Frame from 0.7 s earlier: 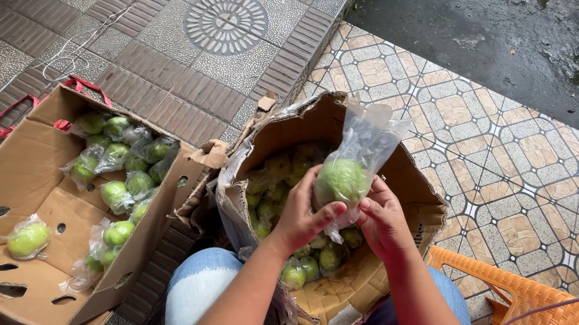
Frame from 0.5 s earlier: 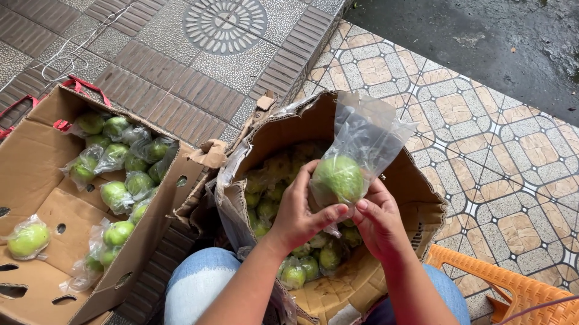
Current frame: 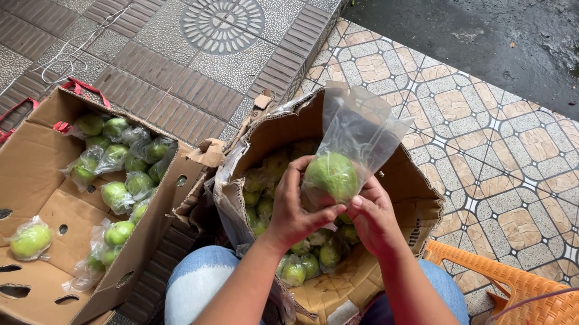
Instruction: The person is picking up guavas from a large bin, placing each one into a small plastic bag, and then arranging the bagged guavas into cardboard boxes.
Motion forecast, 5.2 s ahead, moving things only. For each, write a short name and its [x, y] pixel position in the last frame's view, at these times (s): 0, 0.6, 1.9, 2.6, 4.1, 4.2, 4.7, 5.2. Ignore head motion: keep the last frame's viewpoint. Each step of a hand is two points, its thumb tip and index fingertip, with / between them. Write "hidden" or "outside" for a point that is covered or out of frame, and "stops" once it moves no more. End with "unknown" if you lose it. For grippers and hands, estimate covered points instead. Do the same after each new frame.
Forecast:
green guava in a clear plastic bag: [333, 177] [360, 188] [337, 184] [331, 177] [336, 183] [340, 179] [337, 175] [334, 180]
left hand: [343, 211]/[316, 161] [323, 217]/[323, 163] [320, 182]/[303, 158] [332, 188]/[320, 162] [311, 180]/[333, 159] [312, 176]/[333, 155] [334, 195]/[322, 161] [325, 180]/[327, 162]
right hand: [355, 198]/[346, 166] [392, 189]/[348, 176] [359, 180]/[337, 188] [349, 189]/[343, 181] [363, 195]/[358, 165] [367, 194]/[364, 165] [350, 194]/[363, 172] [339, 194]/[346, 161]

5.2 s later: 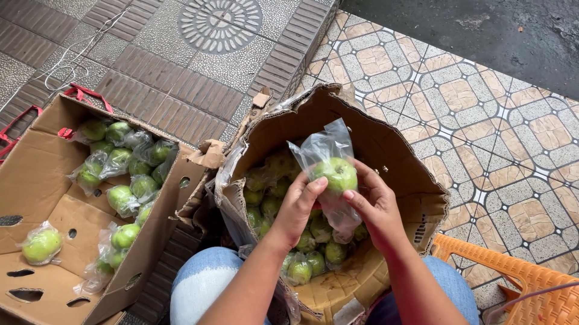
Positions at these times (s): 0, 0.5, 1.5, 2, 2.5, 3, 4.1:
green guava in a clear plastic bag: [334, 177] [324, 174] [347, 192] [344, 194] [325, 189] [326, 181] [154, 195]
left hand: [324, 177]/[327, 159] [305, 169]/[315, 155] [338, 194]/[346, 173] [337, 190]/[344, 177] [301, 169]/[340, 187] [300, 165]/[337, 175] [274, 157]/[273, 144]
right hand: [340, 192]/[346, 157] [340, 194]/[354, 164] [372, 176]/[372, 178] [377, 174]/[377, 182] [401, 175]/[386, 176] [406, 173]/[391, 173] [417, 168]/[419, 160]

